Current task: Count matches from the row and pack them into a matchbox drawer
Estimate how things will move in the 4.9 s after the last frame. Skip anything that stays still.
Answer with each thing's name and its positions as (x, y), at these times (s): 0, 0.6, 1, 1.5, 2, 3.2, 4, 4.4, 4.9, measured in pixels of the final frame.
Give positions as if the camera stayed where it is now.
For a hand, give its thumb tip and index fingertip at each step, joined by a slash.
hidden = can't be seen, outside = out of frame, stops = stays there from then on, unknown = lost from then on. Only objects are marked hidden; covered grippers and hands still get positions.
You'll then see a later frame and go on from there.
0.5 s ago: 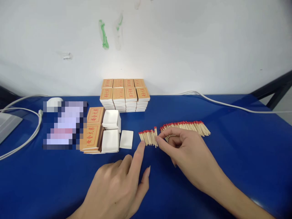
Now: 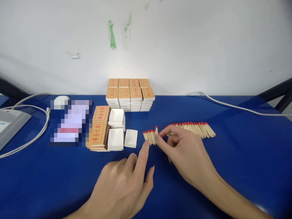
left hand: (149, 165)/(149, 144) (149, 165)/(150, 143) (149, 166)/(150, 143) (149, 166)/(149, 145) (148, 165)/(150, 144) (153, 162)/(157, 140) (147, 156)/(148, 138) (148, 156)/(146, 137) (147, 155)/(146, 136)
right hand: (156, 136)/(160, 143) (157, 135)/(161, 143) (156, 136)/(161, 144) (158, 137)/(163, 145) (160, 135)/(164, 143) (166, 137)/(164, 139) (167, 136)/(164, 139) (167, 135)/(161, 130) (167, 136)/(159, 131)

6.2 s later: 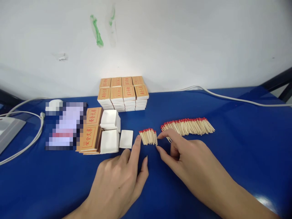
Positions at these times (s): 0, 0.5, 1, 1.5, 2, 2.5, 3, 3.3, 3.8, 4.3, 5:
left hand: (142, 158)/(141, 137) (142, 158)/(142, 137) (142, 157)/(141, 136) (141, 157)/(141, 136) (142, 158)/(142, 139) (139, 158)/(139, 151) (139, 160)/(139, 151) (140, 159)/(140, 151) stops
right hand: (161, 145)/(159, 140) (163, 145)/(159, 141) (162, 145)/(159, 140) (162, 141)/(159, 138) (172, 136)/(171, 136) (172, 136)/(169, 135) (175, 138)/(168, 137) (174, 138)/(168, 135) (174, 138)/(170, 139) (172, 137)/(171, 139) (176, 140)/(175, 144)

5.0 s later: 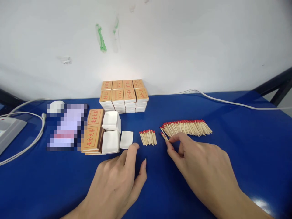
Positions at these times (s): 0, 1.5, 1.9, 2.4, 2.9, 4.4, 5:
a few red-tipped matches: (165, 137) (150, 164) (151, 164) (153, 168) (152, 136) (149, 137) hidden
left hand: (140, 160)/(140, 149) (156, 173)/(156, 150) (155, 171)/(157, 152) (154, 173)/(159, 159) (141, 166)/(145, 153) (140, 166)/(145, 159) (142, 161)/(144, 140)
right hand: (175, 141)/(175, 145) (146, 170)/(154, 171) (147, 175)/(155, 171) (147, 167)/(152, 171) (150, 136)/(154, 141) (148, 126)/(159, 142) (160, 149)/(160, 152)

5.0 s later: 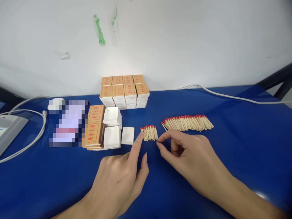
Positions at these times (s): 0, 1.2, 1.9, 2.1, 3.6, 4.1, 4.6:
left hand: (143, 156)/(145, 135) (138, 154)/(143, 134) (135, 152)/(128, 135) (136, 151)/(130, 133) (135, 160)/(141, 135) stops
right hand: (162, 144)/(161, 147) (155, 145)/(151, 147) (173, 131)/(170, 133) (174, 131)/(170, 133) (161, 130)/(161, 135) (159, 134)/(158, 134) (158, 139)/(155, 139)

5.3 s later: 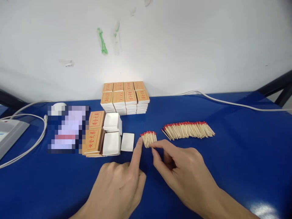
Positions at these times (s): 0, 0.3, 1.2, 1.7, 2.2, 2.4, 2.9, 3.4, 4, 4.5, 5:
white matchbox drawer: (128, 142) (128, 142) (128, 142) (124, 142) (123, 144) (123, 144) (123, 144) (123, 144) (123, 144) (125, 144) (138, 159)
stacked orange matchbox sleeves: (94, 133) (94, 133) (94, 133) (92, 133) (88, 134) (88, 132) (86, 133) (90, 134) (89, 134) (92, 134) (92, 134)
left hand: (132, 168)/(143, 140) (132, 167)/(143, 140) (130, 167)/(143, 139) (135, 164)/(134, 143) (136, 165)/(135, 146) unknown
right hand: (156, 150)/(152, 151) (156, 150)/(147, 142) (158, 147)/(151, 144) (161, 142)/(160, 137) (161, 144)/(159, 140) (163, 144)/(160, 140) (145, 148)/(133, 125) (122, 133)/(111, 118) (125, 129)/(114, 115) (133, 153)/(131, 156) (162, 166)/(147, 170)

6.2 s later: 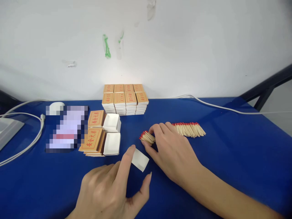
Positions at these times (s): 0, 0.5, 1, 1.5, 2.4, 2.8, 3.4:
white matchbox drawer: (140, 160) (146, 173) (146, 178) (150, 182) (148, 172) (148, 170) (147, 167)
small bunch of red-tipped matches: (147, 137) (150, 138) (150, 139) (150, 142) (149, 144) (150, 141) (151, 142)
left hand: (141, 171)/(138, 147) (141, 174)/(137, 152) (147, 185)/(137, 176) (144, 192)/(148, 174) (142, 176)/(144, 160) (143, 175)/(144, 160) (145, 173)/(145, 161)
right hand: (146, 138)/(153, 139) (148, 141)/(153, 139) (149, 143)/(153, 140) (147, 144)/(151, 141) (151, 143)/(152, 145) (155, 139)/(154, 143) (159, 146)/(155, 151)

